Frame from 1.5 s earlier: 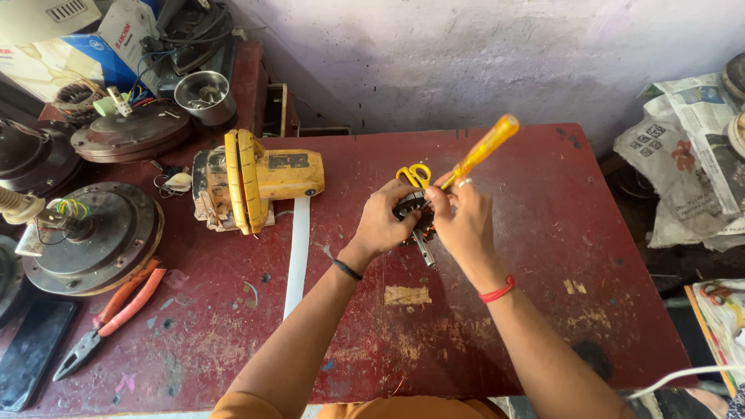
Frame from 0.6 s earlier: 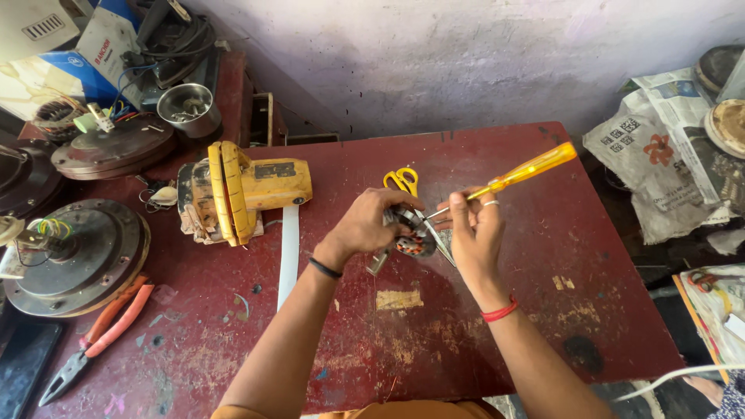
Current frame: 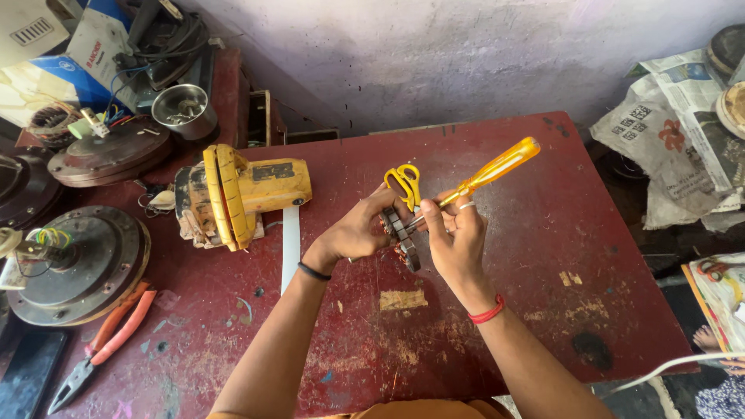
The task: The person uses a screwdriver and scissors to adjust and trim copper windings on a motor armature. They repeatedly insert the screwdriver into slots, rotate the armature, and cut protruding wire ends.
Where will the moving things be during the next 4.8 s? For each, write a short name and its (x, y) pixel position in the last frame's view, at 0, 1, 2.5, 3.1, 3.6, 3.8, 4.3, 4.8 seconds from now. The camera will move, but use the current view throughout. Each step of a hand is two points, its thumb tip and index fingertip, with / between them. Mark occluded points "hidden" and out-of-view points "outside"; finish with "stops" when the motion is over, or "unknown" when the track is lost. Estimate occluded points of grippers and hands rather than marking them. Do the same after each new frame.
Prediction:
yellow-handled screwdriver: (471, 185) (445, 174) (465, 281) stops
black motor armature with copper windings and shaft: (400, 236) (387, 238) (407, 210) (406, 214) (395, 207) (395, 207) (403, 210) (406, 215)
left hand: (388, 241)/(400, 220) (380, 246)/(380, 225) (404, 205)/(397, 195) (404, 205)/(393, 197) (398, 202)/(395, 198) (401, 204)/(396, 197) (395, 199)/(398, 196) (411, 212)/(402, 197)
right hand: (427, 203)/(433, 204) (412, 195)/(414, 195) (405, 241)/(406, 250) (406, 372)/(403, 369) (398, 223)/(398, 213) (402, 216)/(405, 207) (397, 219)/(400, 213) (426, 218)/(426, 214)

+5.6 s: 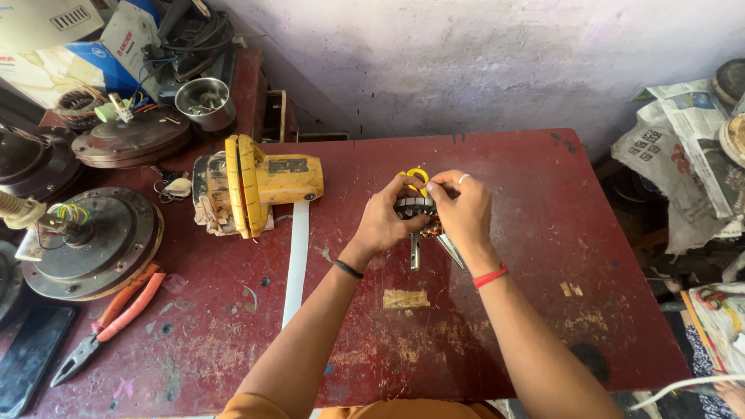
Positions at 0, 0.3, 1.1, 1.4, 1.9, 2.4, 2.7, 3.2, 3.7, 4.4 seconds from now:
left hand: (427, 220)/(420, 189) (424, 212)/(421, 181) (423, 209)/(418, 189) (423, 212)/(419, 182) (415, 214)/(414, 196) (421, 215)/(423, 186) (416, 219)/(426, 182) (407, 212)/(414, 189) stops
right hand: (433, 184)/(434, 182) (429, 203)/(432, 196) (445, 205)/(434, 203) (431, 209)/(429, 214) (419, 215)/(420, 219) (424, 221)/(422, 229) (426, 216)/(425, 222) (425, 214)/(424, 214) (423, 210)/(427, 217) (423, 232)/(423, 228)

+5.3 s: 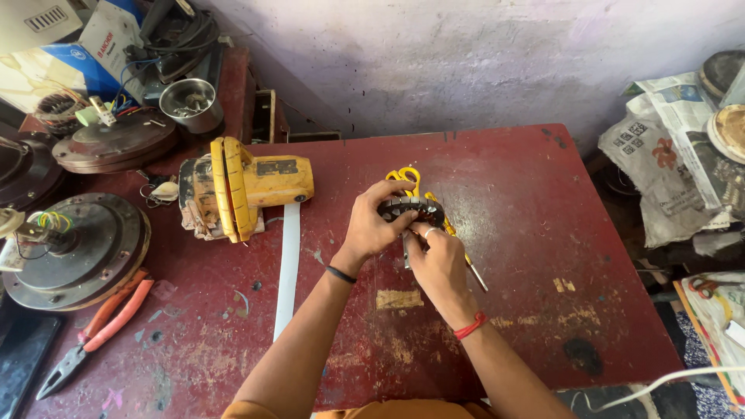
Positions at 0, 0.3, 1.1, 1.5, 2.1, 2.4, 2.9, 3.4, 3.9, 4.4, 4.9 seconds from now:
black motor armature with copper windings and shaft: (412, 216) (418, 215) (410, 208) (406, 206) (407, 206) (405, 208) (408, 206) (405, 209) (404, 204) (391, 198) (388, 203)
left hand: (413, 214)/(413, 188) (420, 212)/(421, 191) (413, 199)/(410, 180) (408, 194)/(401, 176) (400, 198)/(398, 181) (403, 195)/(395, 181) (407, 193)/(399, 177) (404, 195)/(397, 180) (396, 192)/(402, 186) (370, 179)/(385, 168) (385, 188)/(383, 179)
right hand: (408, 234)/(409, 232) (403, 241)/(407, 241) (369, 317)/(375, 323) (363, 362)/(379, 371) (370, 334)/(360, 331) (393, 311)/(379, 322) (430, 362)/(430, 383) outside (435, 204)/(427, 194) (387, 188)/(381, 179) (395, 194)/(392, 190)

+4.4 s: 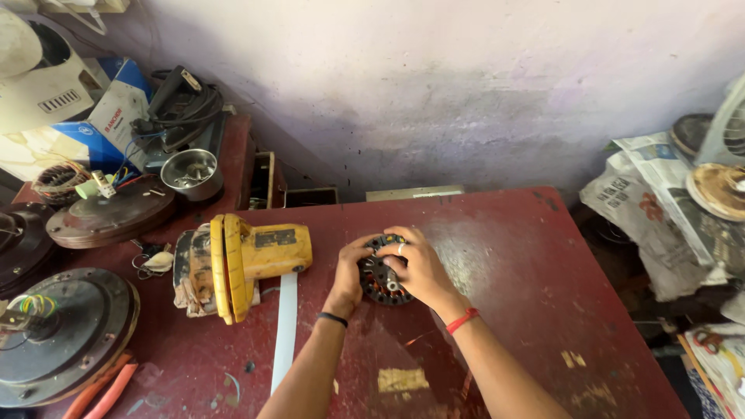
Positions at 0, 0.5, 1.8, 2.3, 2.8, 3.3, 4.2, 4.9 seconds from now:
left hand: (368, 251)/(383, 238) (383, 259)/(380, 248) (364, 241)/(379, 236) (367, 232)/(375, 220) (368, 233)/(380, 218) (359, 229)/(373, 232) (362, 228)/(377, 235) (377, 236)/(382, 242)
right hand: (386, 263)/(379, 254) (395, 269)/(391, 263) (384, 223)/(387, 229) (384, 233)/(382, 218) (391, 239)/(393, 230) (389, 233)/(381, 229) (389, 238)/(385, 234) (407, 250)/(399, 249)

